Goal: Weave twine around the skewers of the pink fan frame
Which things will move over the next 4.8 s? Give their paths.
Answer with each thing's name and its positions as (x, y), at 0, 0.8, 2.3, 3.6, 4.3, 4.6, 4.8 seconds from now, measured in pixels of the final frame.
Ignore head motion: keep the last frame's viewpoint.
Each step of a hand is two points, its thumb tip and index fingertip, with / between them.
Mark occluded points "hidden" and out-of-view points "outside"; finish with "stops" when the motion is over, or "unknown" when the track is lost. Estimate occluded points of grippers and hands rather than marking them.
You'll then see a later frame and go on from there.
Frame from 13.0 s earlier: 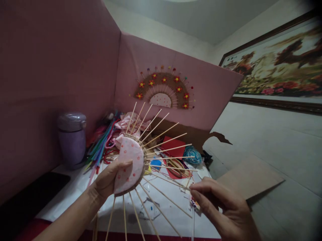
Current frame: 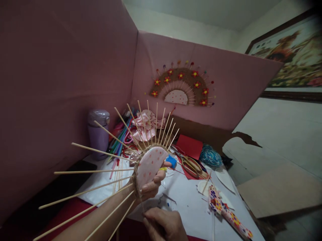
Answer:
pink polka-dot fan frame with skewers: (151, 167) (151, 159) (150, 157) (151, 158) (154, 163) stops
strand of jute twine: (142, 203) (155, 188) (160, 185) (177, 183) (178, 183) (169, 194) (168, 196)
left hand: (150, 157)/(166, 161) (154, 154)/(162, 159) (155, 161)/(156, 154) (156, 162)/(159, 157) (156, 160)/(163, 158) (157, 161)/(163, 162) (158, 161)/(164, 163)
right hand: (146, 221)/(142, 223) (159, 205)/(155, 208) (163, 206)/(160, 214) (189, 202)/(185, 204) (187, 192)/(188, 202) (183, 202)/(172, 182) (174, 187)/(166, 184)

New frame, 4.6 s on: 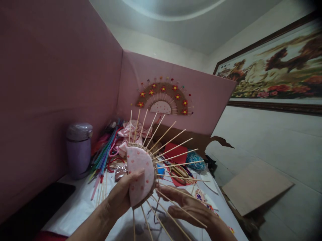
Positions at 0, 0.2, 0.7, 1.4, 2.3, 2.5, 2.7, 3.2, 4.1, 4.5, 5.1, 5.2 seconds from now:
pink polka-dot fan frame with skewers: (141, 175) (141, 174) (148, 181) (146, 182) (146, 182) (146, 182) (147, 182) (146, 183) (147, 184) (148, 185) stops
strand of jute twine: (157, 206) (156, 208) (162, 195) (162, 202) (162, 196) (162, 196) (162, 196) (162, 192) (161, 196) (162, 203) (163, 197) (163, 197)
left hand: (144, 172)/(150, 172) (145, 172)/(151, 173) (151, 174)/(155, 175) (147, 173)/(154, 174) (147, 173)/(152, 173) (148, 174)/(152, 174) (148, 174)/(152, 174) (148, 174)/(153, 174) (149, 177)/(153, 172) (150, 175)/(154, 172) (152, 181)/(156, 179) (153, 181)/(156, 179)
right hand: (170, 211)/(160, 193) (160, 197)/(153, 196) (164, 201)/(163, 203) (166, 200)/(159, 190) (163, 204)/(160, 193) (163, 205)/(160, 194) (163, 205)/(160, 194) (165, 205)/(163, 195) (162, 210)/(158, 194) (163, 210)/(159, 193) (164, 203)/(159, 198) (163, 202)/(159, 200)

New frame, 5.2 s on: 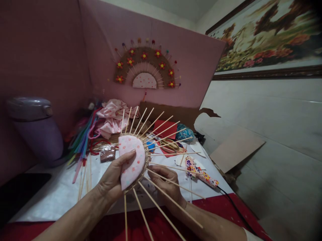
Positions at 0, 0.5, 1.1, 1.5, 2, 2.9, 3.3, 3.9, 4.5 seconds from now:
pink polka-dot fan frame with skewers: (133, 160) (126, 153) (110, 142) (108, 140) (105, 141) (124, 152) (125, 151) (111, 144) (103, 138)
strand of jute twine: (149, 167) (146, 165) (144, 160) (138, 172) (142, 169) (130, 186) (134, 180) (137, 170) (139, 167)
left hand: (137, 155)/(140, 151) (128, 146)/(131, 141) (113, 137)/(115, 134) (112, 136)/(113, 134) (108, 136)/(111, 132) (123, 143)/(131, 141) (124, 141)/(133, 142) (120, 142)/(119, 137) (115, 138)/(112, 132)
right hand: (149, 171)/(145, 170) (150, 173)/(148, 174) (158, 162)/(157, 170) (154, 189)/(151, 192) (161, 185)/(157, 183) (136, 216)/(124, 223) (144, 199)/(135, 200) (148, 180)/(143, 183) (155, 181)/(155, 186)

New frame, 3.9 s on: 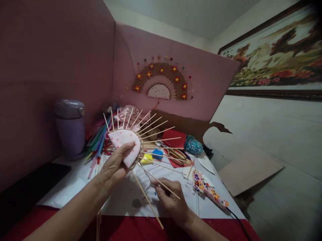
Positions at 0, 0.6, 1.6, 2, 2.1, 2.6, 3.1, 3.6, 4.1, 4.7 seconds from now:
pink polka-dot fan frame with skewers: (128, 146) (122, 139) (121, 142) (135, 150) (138, 152) (133, 149) (128, 148) (129, 148) (134, 148) (140, 148)
strand of jute twine: (147, 175) (151, 172) (146, 177) (142, 184) (141, 185) (141, 178) (144, 171) (144, 176) (150, 181) (160, 161)
left hand: (136, 145)/(135, 140) (133, 141)/(130, 135) (127, 141)/(128, 136) (138, 146)/(142, 144) (141, 147)/(145, 146) (137, 144)/(142, 144) (133, 143)/(136, 142) (132, 143)/(136, 143) (143, 149)/(141, 149) (156, 161)/(156, 157)
right hand: (157, 186)/(152, 188) (165, 188)/(165, 194) (164, 204)/(156, 199) (148, 208)/(144, 207) (144, 207)/(140, 207) (144, 190)/(142, 193) (142, 180)/(141, 181) (145, 190)/(138, 185) (150, 172)/(147, 177) (163, 163)/(163, 167)

